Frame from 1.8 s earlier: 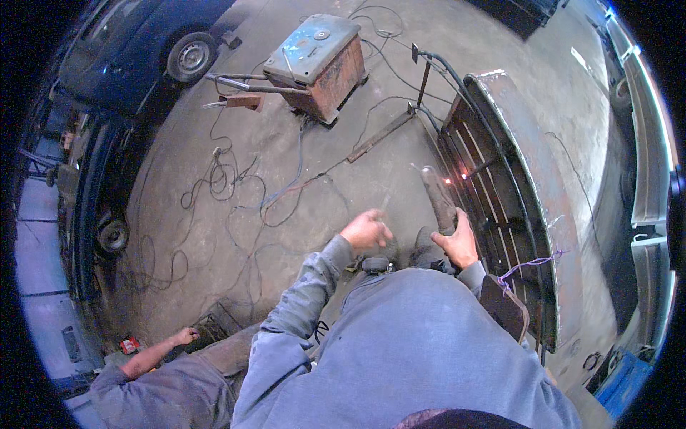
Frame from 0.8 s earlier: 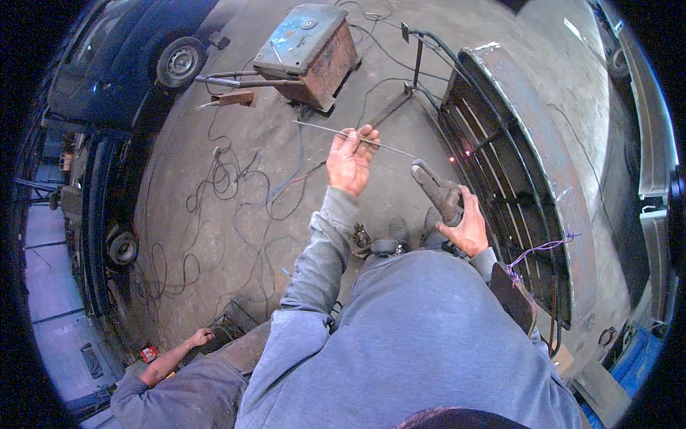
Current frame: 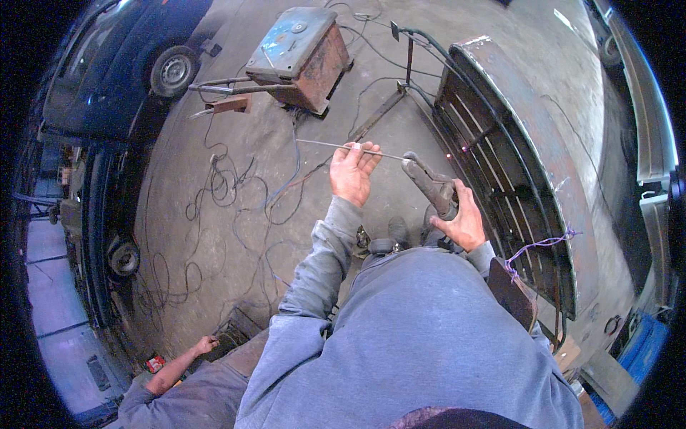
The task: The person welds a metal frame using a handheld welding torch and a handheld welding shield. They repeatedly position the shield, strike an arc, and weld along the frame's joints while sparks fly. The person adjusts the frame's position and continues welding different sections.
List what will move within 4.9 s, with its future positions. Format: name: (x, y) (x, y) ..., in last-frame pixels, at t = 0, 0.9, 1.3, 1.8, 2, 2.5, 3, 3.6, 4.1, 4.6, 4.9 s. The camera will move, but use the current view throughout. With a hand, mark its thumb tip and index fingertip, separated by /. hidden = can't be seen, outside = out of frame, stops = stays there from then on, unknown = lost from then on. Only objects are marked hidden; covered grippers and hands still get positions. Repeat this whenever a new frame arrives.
welding electrode holder: (432, 187) (427, 210) (455, 226) (496, 287) (511, 310) (537, 374) (536, 400) (552, 397) outside (549, 365) (529, 324)
brown handheld welding shield: (511, 293) (470, 337) (497, 345) (507, 258) (477, 221) (481, 200) (496, 182) (484, 205) (505, 242) (463, 217) (447, 211)
thin welding rod: (349, 149) (372, 166) (428, 181) (481, 235) (496, 252) (575, 316) (587, 330) (600, 344) hidden hidden hidden
left hand: (356, 146)/(355, 144) (462, 275)/(493, 264) (492, 323)/(505, 329) (493, 245)/(496, 233) (467, 197)/(465, 179) (467, 165)/(469, 159) (474, 152)/(484, 158) (462, 206)/(466, 204) (488, 248)/(485, 238) (451, 230)/(452, 226) (441, 224)/(431, 219)
right hand: (433, 220)/(455, 179) (430, 244)/(453, 213) (448, 255)/(469, 235) (487, 309)/(497, 301) (501, 331)/(510, 325) (531, 382)/(529, 374) (534, 409)/(534, 392) (547, 406)/(548, 394) outside (545, 385)/(546, 373) (526, 341)/(527, 334)

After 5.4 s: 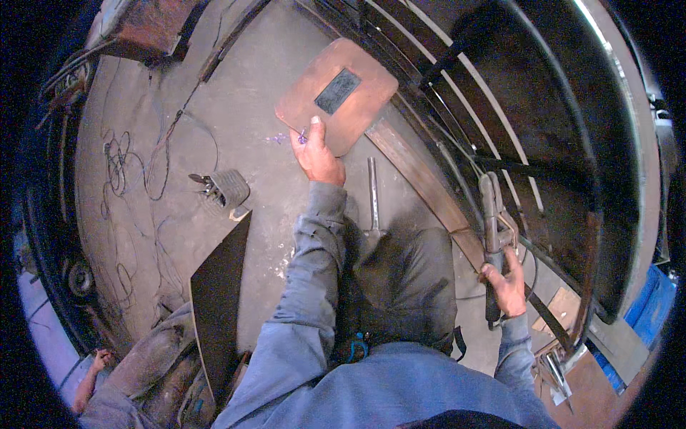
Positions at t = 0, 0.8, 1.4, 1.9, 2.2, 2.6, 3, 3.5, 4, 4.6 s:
welding electrode holder: (494, 234) (466, 186) (466, 190) (464, 185) (467, 185) (469, 184) (463, 178) (462, 185) stops
brown handheld welding shield: (337, 94) (357, 123) (433, 161) (414, 139) (377, 115) (361, 112) (404, 132) (437, 161) stops
thin welding rod: (463, 150) (440, 125) (447, 125) (452, 125) (456, 125) (451, 119) hidden hidden hidden hidden
left hand: (315, 118)/(301, 108) (329, 144)/(314, 121) (403, 159)/(400, 130) (380, 141)/(368, 114) (333, 131)/(324, 111) (323, 138)/(307, 114) (362, 144)/(346, 112) (404, 161)/(398, 126) (406, 161)/(400, 128) (410, 159)/(407, 130)
right hand: (486, 266)/(493, 253) (459, 206)/(472, 192) (460, 199)/(473, 185) (458, 199)/(469, 187) (461, 196)/(459, 196) (463, 203)/(466, 196) (456, 197)/(465, 185) stops

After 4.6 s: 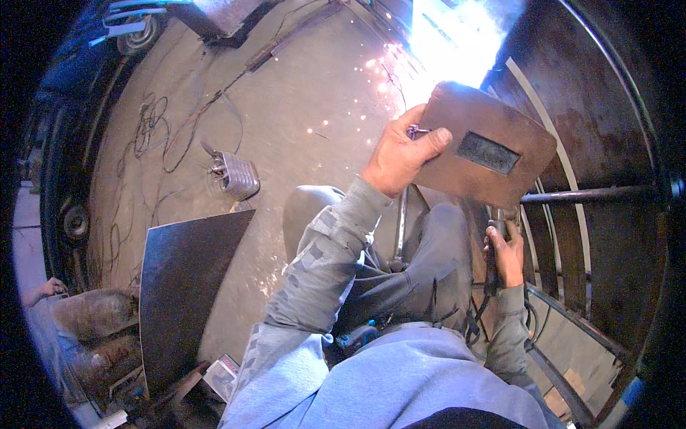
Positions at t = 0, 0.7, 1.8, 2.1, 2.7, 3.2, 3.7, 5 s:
brown handheld welding shield: (486, 148) (406, 71) (483, 140) (483, 140) (482, 139) (429, 83) (465, 111) (484, 139)
left hand: (450, 134)/(447, 111) (360, 83)/(347, 65) (450, 126)/(445, 102) (449, 128)/(446, 106) (449, 127)/(445, 105) (384, 86)/(371, 66) (419, 101)/(414, 81) (450, 123)/(446, 103)

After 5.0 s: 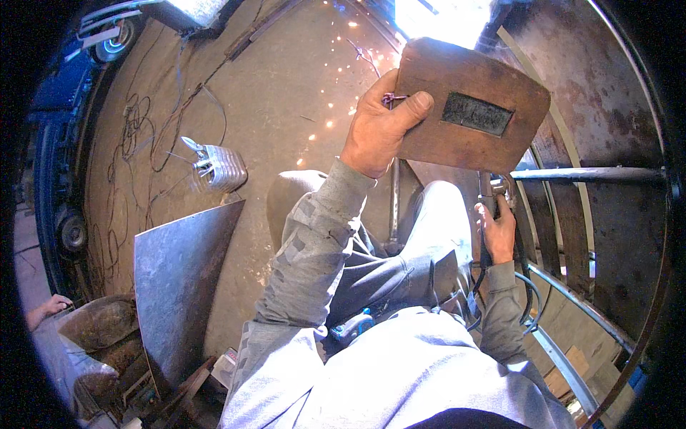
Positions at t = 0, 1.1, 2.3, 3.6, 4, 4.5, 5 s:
brown handheld welding shield: (473, 109) (480, 122) (396, 50) (478, 117) (477, 117) (389, 49) (480, 118)
left hand: (432, 94)/(428, 73) (437, 104)/(433, 77) (343, 60)/(336, 46) (437, 102)/(433, 77) (435, 102)/(432, 75) (334, 62)/(327, 45) (436, 100)/(430, 72)

